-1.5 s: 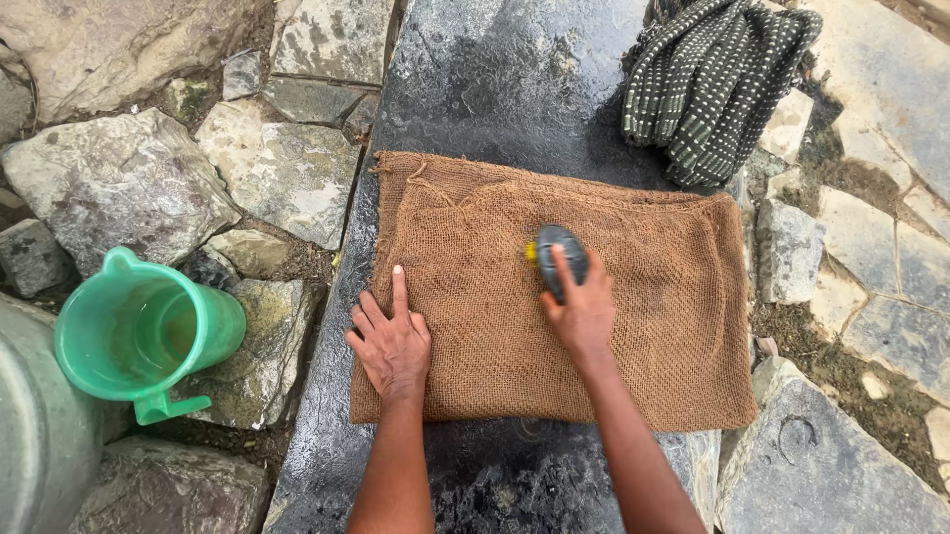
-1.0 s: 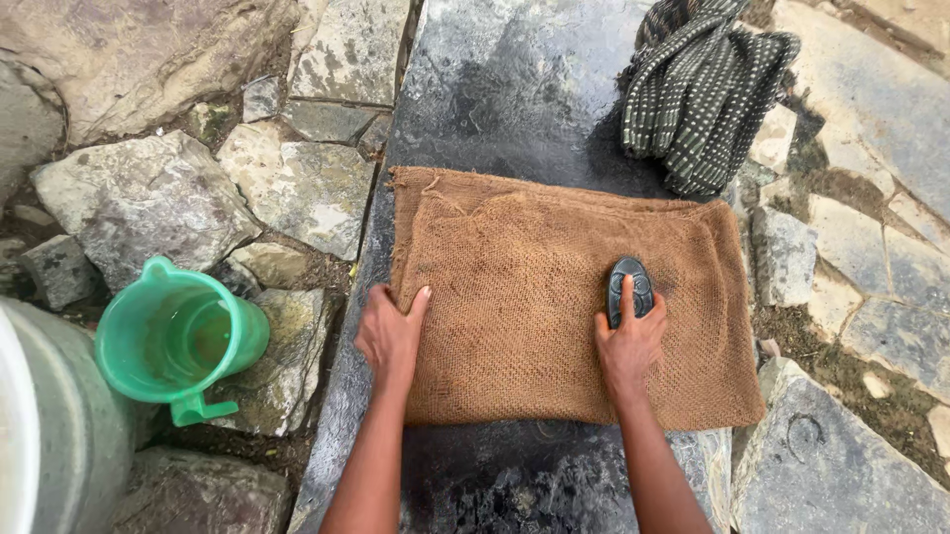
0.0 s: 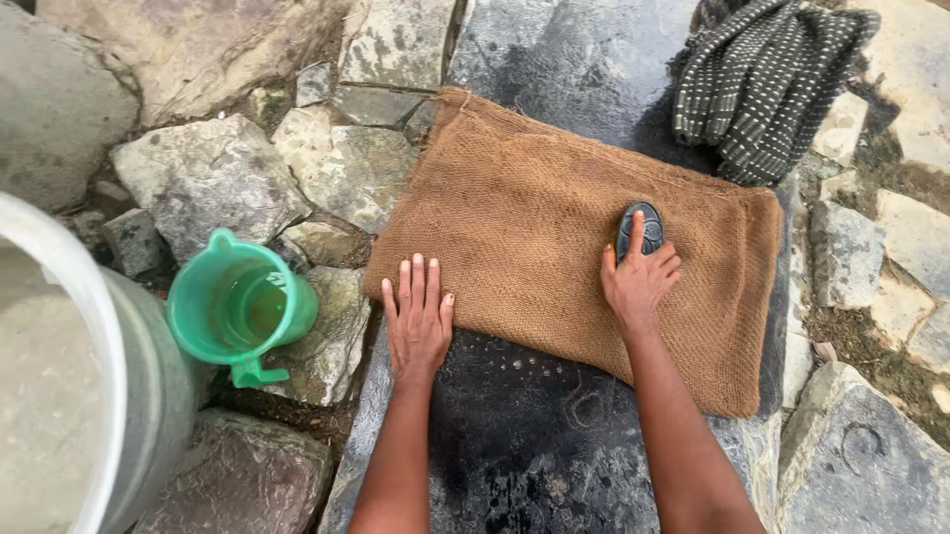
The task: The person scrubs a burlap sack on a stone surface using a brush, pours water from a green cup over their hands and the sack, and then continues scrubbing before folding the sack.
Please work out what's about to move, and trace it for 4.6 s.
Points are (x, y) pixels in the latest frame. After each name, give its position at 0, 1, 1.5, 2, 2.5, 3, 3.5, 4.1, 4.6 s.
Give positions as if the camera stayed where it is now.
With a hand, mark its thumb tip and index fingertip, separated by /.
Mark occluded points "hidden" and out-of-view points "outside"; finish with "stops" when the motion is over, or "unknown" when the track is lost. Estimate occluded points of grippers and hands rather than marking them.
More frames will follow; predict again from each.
black scrub brush with yellow bristles: (640, 236) (507, 279) (658, 297) (656, 290) (551, 260) (490, 248) (566, 264) (598, 283) (649, 319)
left hand: (450, 300)/(432, 264) (435, 300)/(427, 264) (440, 291)/(425, 268) (448, 244)/(438, 204) (435, 240)/(438, 201) stops
right hand: (607, 252)/(642, 213) (486, 315)/(499, 260) (628, 317)/(665, 278) (626, 315)/(665, 269) (533, 300)/(545, 243) (477, 283)/(489, 228) (540, 293)/(569, 239) (573, 316)/(604, 267) (619, 341)/(654, 300)

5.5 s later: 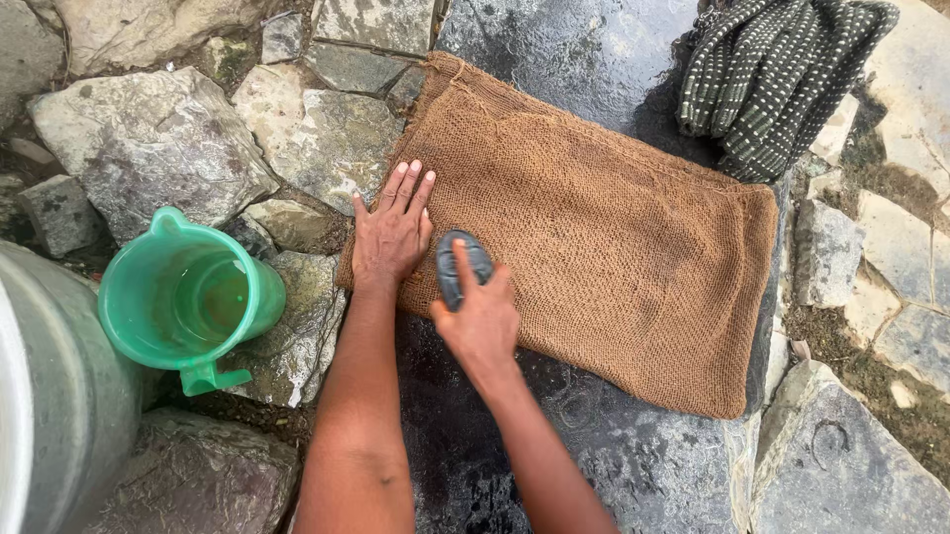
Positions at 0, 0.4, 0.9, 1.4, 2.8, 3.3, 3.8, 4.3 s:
black scrub brush with yellow bristles: (463, 267) (633, 304) (583, 265) (480, 285) (612, 366) (588, 345) (640, 335) (738, 343)
left hand: (424, 213)/(431, 173) (424, 214)/(429, 172) (422, 210)/(429, 169) (423, 212)/(430, 170) (507, 325)/(499, 284) stops
right hand: (439, 310)/(464, 246) (595, 321)/(634, 279) (557, 293)/(587, 244) (459, 327)/(476, 265) (588, 401)/(617, 344) (563, 381)/(590, 323) (611, 365)/(645, 318) (699, 360)/(749, 323)

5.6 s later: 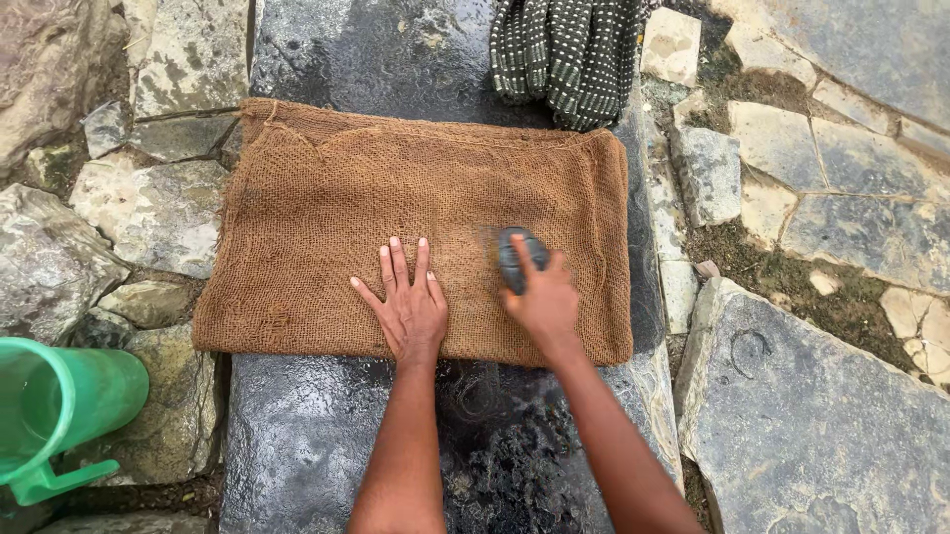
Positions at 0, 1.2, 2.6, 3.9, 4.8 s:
black scrub brush with yellow bristles: (520, 260) (460, 250) (638, 297) (641, 296) (631, 307)
left hand: (429, 275)/(420, 240) (432, 272)/(412, 238) (470, 261)/(443, 238) (414, 189)/(401, 156) (252, 119)/(235, 113)
right hand: (505, 294)/(518, 237) (457, 285)/(457, 231) (601, 311)/(658, 284) (607, 313)/(661, 284) (602, 324)/(650, 295)

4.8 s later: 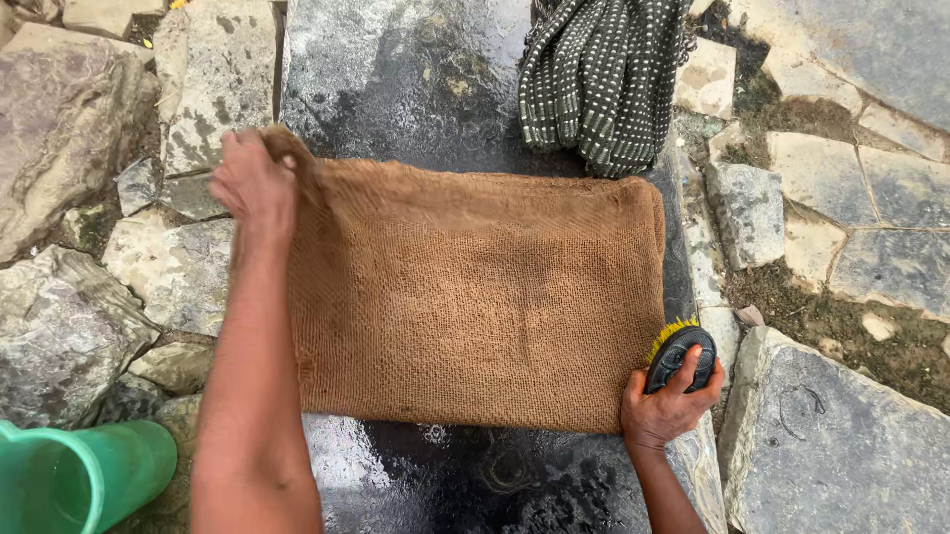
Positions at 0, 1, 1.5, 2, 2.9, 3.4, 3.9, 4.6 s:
black scrub brush with yellow bristles: (680, 357) (689, 348) (696, 352) (682, 346) (680, 297) (690, 191) (644, 177) (627, 198)
left hand: (279, 162)/(263, 158) (425, 320)/(385, 295) (649, 431)/(630, 376) (688, 421)/(677, 380) (692, 419)/(674, 363) (689, 423)/(686, 363) (684, 418)/(688, 358) (683, 417)/(684, 354)
right hand: (646, 372)/(702, 348) (649, 362)/(709, 335) (657, 363)/(715, 340) (661, 370)/(677, 320) (660, 326)/(676, 274) (681, 206)/(701, 167) (625, 201)/(642, 157) (616, 221)/(620, 176)

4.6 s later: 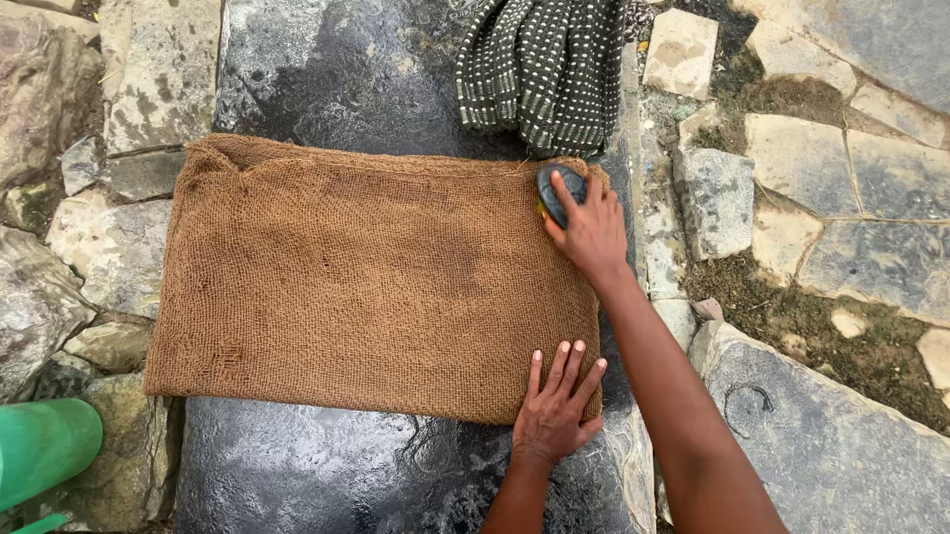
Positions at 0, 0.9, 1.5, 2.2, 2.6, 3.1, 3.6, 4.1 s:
black scrub brush with yellow bristles: (561, 196) (542, 217) (544, 191) (558, 183) (345, 277) (354, 266) (514, 233) (524, 219)
left hand: (601, 421)/(604, 360) (609, 419)/(605, 362) (598, 412)/(591, 360) (274, 332)/(246, 296) (265, 333)/(248, 295) stops
right hand: (550, 219)/(553, 172) (523, 244)/(533, 193) (525, 216)/(542, 168) (532, 213)/(549, 161) (334, 316)/(334, 256) (341, 307)/(345, 245) (478, 266)/(513, 215) (481, 242)/(513, 200)

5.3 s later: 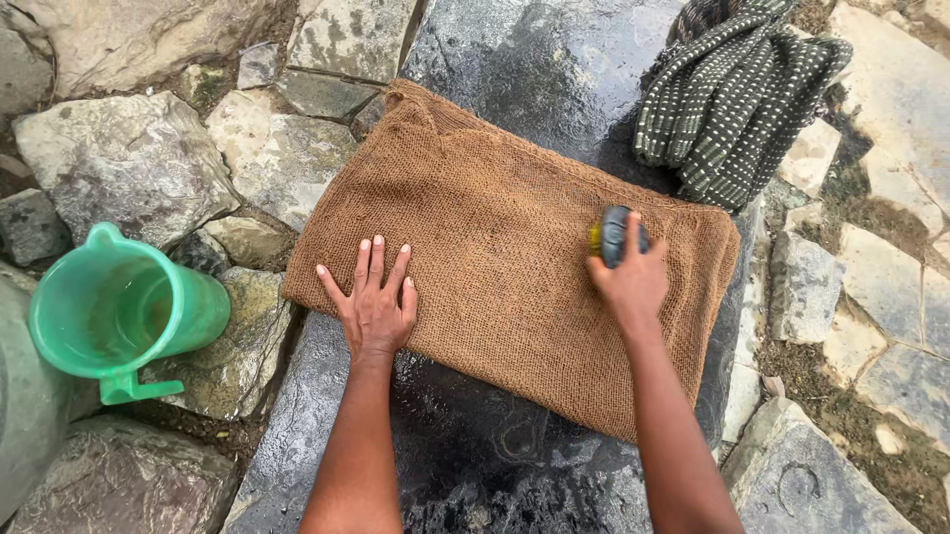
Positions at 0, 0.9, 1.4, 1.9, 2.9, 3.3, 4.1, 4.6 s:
brown burlap sack: (517, 261) (517, 261) (517, 261) (549, 259) (700, 310) (613, 406) (551, 262) (541, 246)
black scrub brush with yellow bristles: (619, 237) (730, 374) (736, 380) (754, 403) stops
left hand: (407, 282)/(406, 246) (405, 277)/(405, 246) (399, 278)/(362, 244) (392, 257)/(342, 278) outside (249, 164)/(243, 164) (355, 230)/(301, 206) (373, 240)/(315, 213)
right hand: (595, 262)/(640, 218) (698, 387)/(740, 356) (700, 401)/(714, 393) (678, 392)/(692, 405) outside outside (702, 338)/(712, 332) (676, 356)/(689, 339)

